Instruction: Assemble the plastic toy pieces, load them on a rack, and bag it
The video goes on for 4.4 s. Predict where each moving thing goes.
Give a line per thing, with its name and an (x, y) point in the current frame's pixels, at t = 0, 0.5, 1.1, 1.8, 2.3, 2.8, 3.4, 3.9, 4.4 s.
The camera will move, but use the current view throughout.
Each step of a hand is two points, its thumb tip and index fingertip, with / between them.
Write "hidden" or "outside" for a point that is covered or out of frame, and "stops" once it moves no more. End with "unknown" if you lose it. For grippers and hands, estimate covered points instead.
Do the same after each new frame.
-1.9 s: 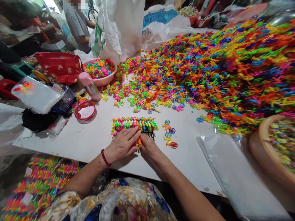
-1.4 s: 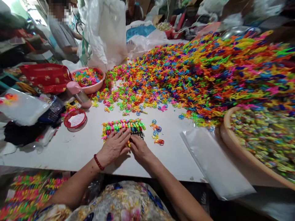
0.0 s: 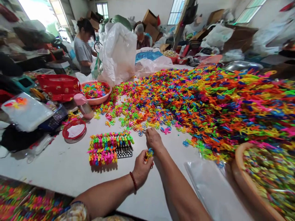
orange toy bicycle with blue wheels: (154, 146) (151, 143) (119, 156) (118, 157) hidden hidden hidden hidden hidden
yellow toy bicycle with blue wheel: (149, 155) (152, 153) (156, 150) (156, 150) (156, 150) hidden hidden hidden hidden
left hand: (153, 157)/(152, 153) (146, 165)/(149, 158) (113, 157)/(118, 147) (116, 161)/(121, 148) (153, 179)/(159, 167) (161, 156)/(161, 147) (160, 154)/(161, 145) (160, 155)/(160, 142) (159, 155)/(160, 142)
right hand: (147, 131)/(146, 133) (149, 146)/(148, 142) (119, 156)/(117, 157) (115, 155)/(111, 150) (179, 157)/(180, 148) (200, 135)/(218, 135) (169, 124)/(174, 116) (183, 115)/(192, 116) unknown

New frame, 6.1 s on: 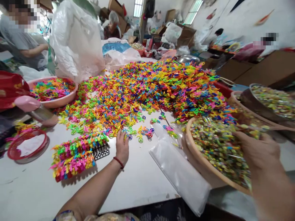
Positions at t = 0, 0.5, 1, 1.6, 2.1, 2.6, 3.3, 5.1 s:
handful of wrapped candy sticks: (251, 131) (133, 138) (135, 135) (140, 136) (136, 140) stops
toy bicycle with red and blue wheels: hidden hidden hidden (126, 136) (124, 160) (121, 183) (122, 182) (143, 158)
left hand: (128, 137)/(127, 132) (117, 131)/(118, 129) (119, 132)/(116, 127) (124, 136)/(121, 130) (120, 156)/(118, 157) (125, 185)/(126, 179) (122, 172)/(121, 175) (119, 130)/(119, 129)
right hand: (231, 128)/(237, 128) (133, 136)/(129, 130) (133, 126)/(135, 126) (138, 139)/(138, 139) (134, 173)/(131, 165) (132, 176)/(130, 167) (126, 189)/(126, 193) (141, 180)/(139, 183)

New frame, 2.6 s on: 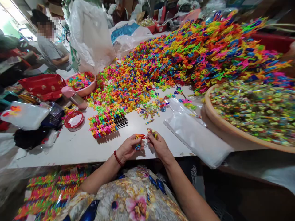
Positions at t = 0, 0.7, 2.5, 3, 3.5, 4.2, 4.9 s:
toy bicycle with red and blue wheels: (140, 141) (141, 140) (159, 126) stops
toy bicycle with yellow and blue wheels: hidden hidden (131, 104) (146, 126) (138, 131) (139, 137) (143, 139)
left hand: (142, 138)/(143, 137) (140, 132)/(139, 136) (135, 104)/(135, 104) (140, 121)/(141, 122) (139, 128)/(139, 130) (139, 127)/(138, 132) (143, 130)/(141, 135)
right hand: (148, 133)/(147, 131) (143, 141)/(144, 146) (156, 138)/(156, 143) (151, 125)/(152, 129) unknown

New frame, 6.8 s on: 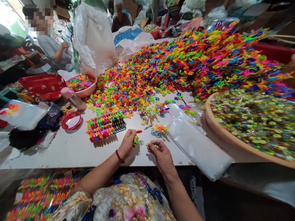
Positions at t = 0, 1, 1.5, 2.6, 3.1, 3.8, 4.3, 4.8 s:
toy bicycle with red and green wheels: (137, 137) (146, 145) (145, 144) (156, 134) hidden hidden hidden hidden
toy bicycle with orange and green wheels: hidden hidden hidden hidden (127, 111) (133, 134) (134, 137) (136, 139)
left hand: (137, 130)/(137, 134) (145, 137)/(144, 142) (144, 136)/(143, 141) (134, 130)/(135, 127) (133, 118)/(133, 114) (133, 137)/(134, 131) (133, 134)/(133, 136) (135, 132)/(134, 135)
right hand: (149, 144)/(151, 144) (150, 145)/(147, 144) (149, 144)/(147, 145) (158, 136)/(157, 131) (144, 126)/(141, 126) (140, 137)/(141, 136) (138, 141)/(137, 138) (138, 140)/(137, 140)

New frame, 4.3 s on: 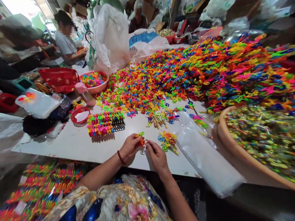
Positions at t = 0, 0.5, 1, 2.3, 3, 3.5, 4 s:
orange toy bicycle with light blue wheels: hidden hidden hidden (136, 122) (139, 136) (140, 140) (143, 142)
left hand: (142, 136)/(141, 138) (144, 135)/(142, 138) (144, 136)/(142, 140) (136, 117)/(134, 121) (138, 128)/(139, 132) (139, 132)/(138, 134) (142, 136)/(141, 136)

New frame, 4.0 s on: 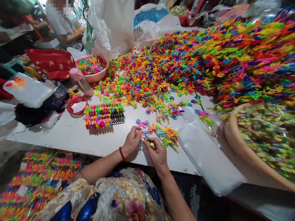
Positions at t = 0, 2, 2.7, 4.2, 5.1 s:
orange toy bicycle with light blue wheels: (143, 137) (159, 132) hidden hidden hidden
pink toy bicycle with blue wheels: (142, 123) (144, 134) (143, 128) (144, 138) (149, 135)
left hand: (143, 131)/(142, 131) (143, 132)/(140, 132) (142, 121)/(140, 120) (143, 130)/(141, 134) (155, 113)/(152, 110)

